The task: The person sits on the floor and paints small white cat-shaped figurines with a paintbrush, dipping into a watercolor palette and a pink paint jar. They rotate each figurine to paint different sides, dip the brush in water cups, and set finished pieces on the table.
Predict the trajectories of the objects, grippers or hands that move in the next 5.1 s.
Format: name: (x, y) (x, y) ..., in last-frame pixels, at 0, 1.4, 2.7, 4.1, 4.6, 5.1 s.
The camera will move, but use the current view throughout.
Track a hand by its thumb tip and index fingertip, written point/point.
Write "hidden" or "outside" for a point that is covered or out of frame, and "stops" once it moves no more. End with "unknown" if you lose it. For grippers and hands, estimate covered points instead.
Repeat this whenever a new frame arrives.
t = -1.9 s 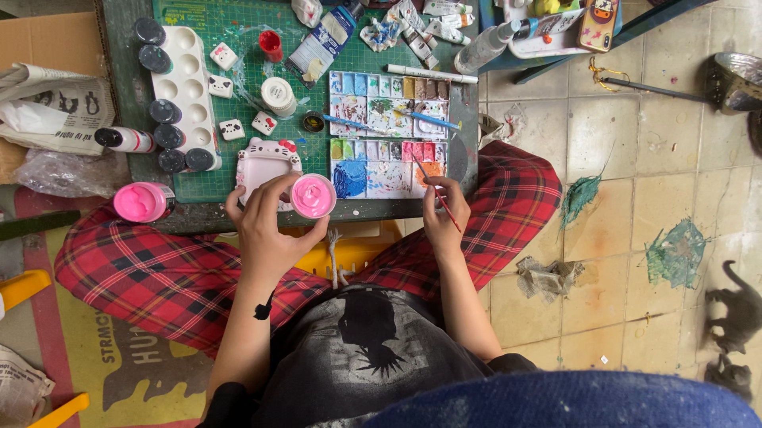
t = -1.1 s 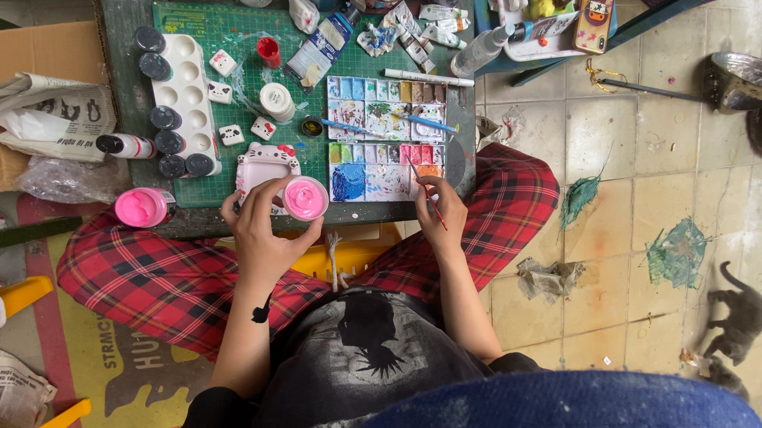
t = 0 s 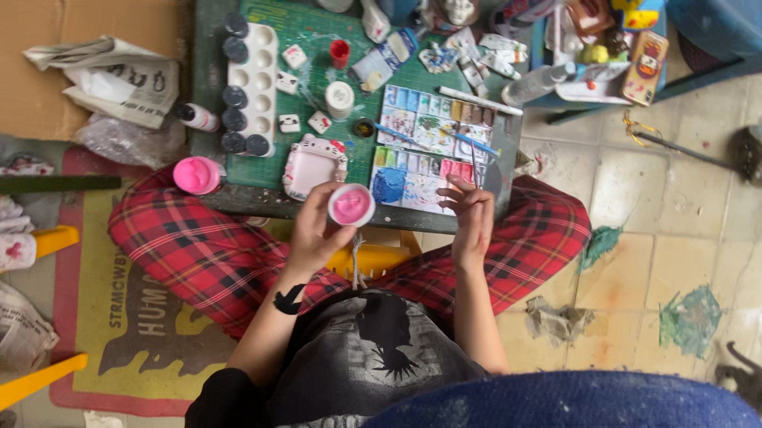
pink paint jar: (199, 175) (352, 209) (391, 248) (380, 227) (205, 186) (209, 170)
pale pink jar lid: (351, 204) (381, 206) (414, 247) (399, 230) (205, 179) (204, 169)
red-handled paintbrush: (473, 178) (421, 195) (438, 225) (432, 210) (440, 190) (442, 182)
left hand: (356, 228)/(344, 184) (372, 232)/(363, 174) (392, 223)/(408, 250) (391, 247)/(384, 217) (232, 184)/(186, 166) (234, 167)/(175, 140)
right hand: (476, 203)/(466, 198) (378, 226)/(414, 212) (414, 249)/(425, 241) (416, 205)/(423, 211) (427, 172)/(432, 171) (360, 136)/(358, 111)

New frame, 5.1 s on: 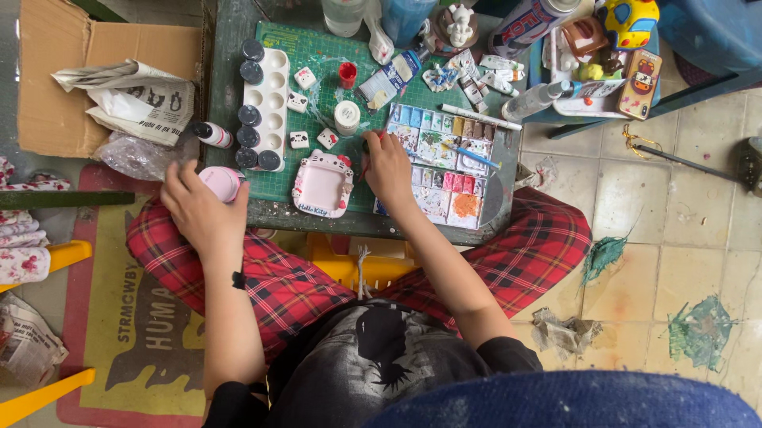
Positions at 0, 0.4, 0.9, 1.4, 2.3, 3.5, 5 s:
small red paint pot: (346, 75) (347, 77) (352, 164) (385, 224) (392, 229) (246, 109) (253, 108)
small dark paint pot cap: (368, 145) (432, 163) (458, 201) (409, 219) (409, 225) (242, 95) (252, 105)
red-handled paintbrush: (444, 195) (445, 188) (474, 235) (450, 212) (444, 225) (502, 226) (519, 224)
left hand: (244, 183)/(190, 158) (346, 92)/(353, 49) (360, 176)/(334, 138) (387, 237)/(387, 216) (405, 247)/(401, 214) (257, 101)/(232, 83) (265, 121)/(257, 102)
right hand: (365, 152)/(363, 128) (422, 172)/(444, 160) (451, 213)/(467, 208) (412, 233)/(430, 222) (412, 237)/(419, 218) (518, 234)/(509, 210) (520, 218)/(519, 215)

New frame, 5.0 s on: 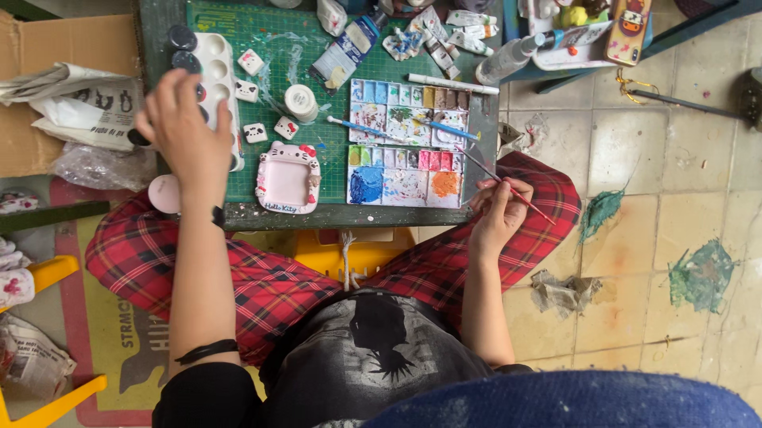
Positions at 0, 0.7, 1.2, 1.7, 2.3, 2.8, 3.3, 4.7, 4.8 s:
red-handled paintbrush: (507, 188) (503, 184) (486, 182) (471, 184) (459, 193) (458, 195) (464, 145) (380, 111) (380, 111)
white square cat figurine with red bow: (286, 127) (286, 127) (269, 144) (289, 170) (303, 185) (285, 185) (261, 176) (269, 182) (270, 182)
left hand: (223, 106)/(209, 86) (301, 132)/(283, 98) (286, 156)/(249, 108) (304, 179)/(266, 152) (308, 201)/(294, 171) (288, 197)/(277, 169) (264, 183)/(250, 161) (276, 193)/(258, 174) (277, 193)/(260, 174)
right hand: (508, 182)/(507, 179) (507, 180)/(507, 178) (493, 176)/(493, 174) (479, 180)/(476, 177) (466, 188)/(462, 189) (459, 191)/(460, 191) (475, 160)/(475, 155) (377, 94)/(388, 85) (401, 3)/(413, 2)

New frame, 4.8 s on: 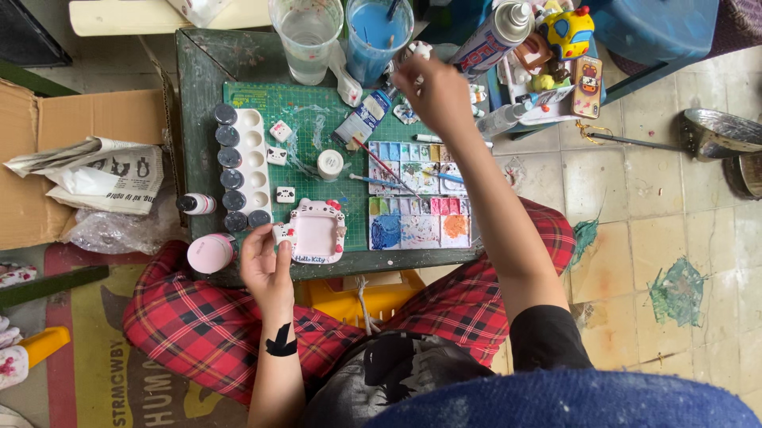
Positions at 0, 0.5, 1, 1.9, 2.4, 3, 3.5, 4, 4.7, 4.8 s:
white square cat figurine with red bow: (285, 234) (283, 235) (279, 239) (274, 237) (270, 230) (285, 248) (293, 255) stops
worn silver-brown paintbrush: hidden (364, 35) (360, 37) (410, 5) (442, 23) (492, 197) (469, 226) (465, 229) (460, 234) (460, 234)
left hand: (286, 243)/(269, 227) (285, 245)/(267, 229) (280, 248)/(264, 232) (275, 246)/(258, 230) (271, 240)/(255, 219) (281, 258)/(275, 235) (290, 266)/(282, 242) stops
right hand: (390, 77)/(400, 75) (372, 40)/(366, 31) (356, 37)/(349, 27) outside (467, 14)/(465, 12) (506, 197)/(494, 194) (464, 221)/(465, 223) (463, 225)/(463, 225) (460, 230)/(456, 231) (460, 228)/(456, 229)

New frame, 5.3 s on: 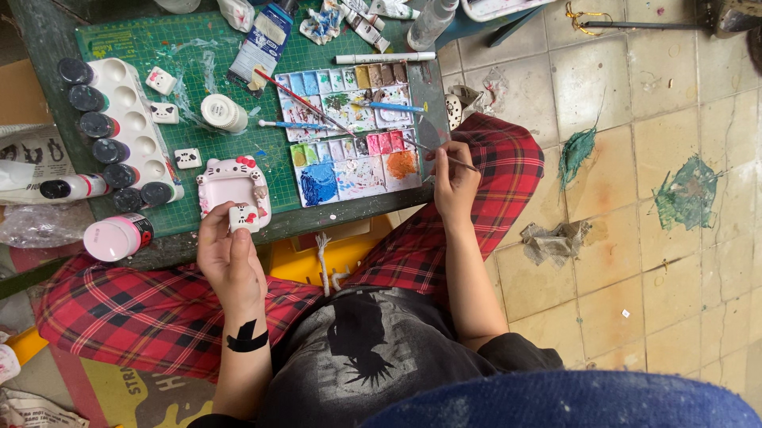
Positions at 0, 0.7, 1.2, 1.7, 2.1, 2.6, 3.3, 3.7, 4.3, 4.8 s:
white square cat figurine with red bow: (244, 218) (282, 211) (323, 228) (335, 241) (338, 246) (336, 249) stops
worn silver-brown paintbrush: (442, 156) (450, 152) (413, 237) (433, 256) stops
left hand: (242, 231)/(228, 206) (284, 223)/(269, 197) (334, 245)/(304, 220) (351, 256)/(316, 235) (356, 262)/(317, 240) stops
right hand: (441, 149)/(438, 152) (445, 151)/(442, 145) (377, 235)/(385, 228) (392, 252)/(409, 242) stops

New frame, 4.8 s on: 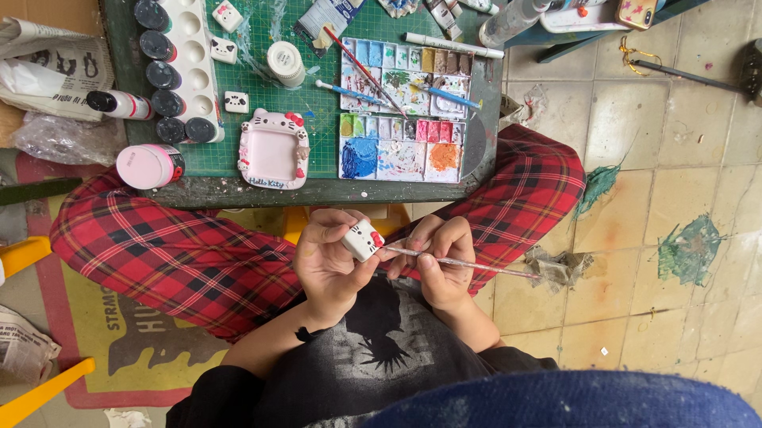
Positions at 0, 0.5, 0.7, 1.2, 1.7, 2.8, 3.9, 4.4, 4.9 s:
worn silver-brown paintbrush: (458, 263) (457, 264) (457, 263) (462, 261) (457, 266) (470, 267) (464, 278) stops
left hand: (377, 258)/(348, 229) (374, 258)/(346, 228) (374, 258)/(346, 229) (372, 258)/(347, 228) (373, 257)/(346, 227) (374, 251)/(351, 225) (379, 255)/(357, 239) (378, 255)/(360, 242) (381, 258)/(363, 244)
right hand: (424, 253)/(438, 247) (422, 256)/(435, 250) (421, 253)/(436, 248) (429, 254)/(441, 247) (420, 258)/(436, 252) (439, 256)/(439, 247) (422, 256)/(422, 249) stops

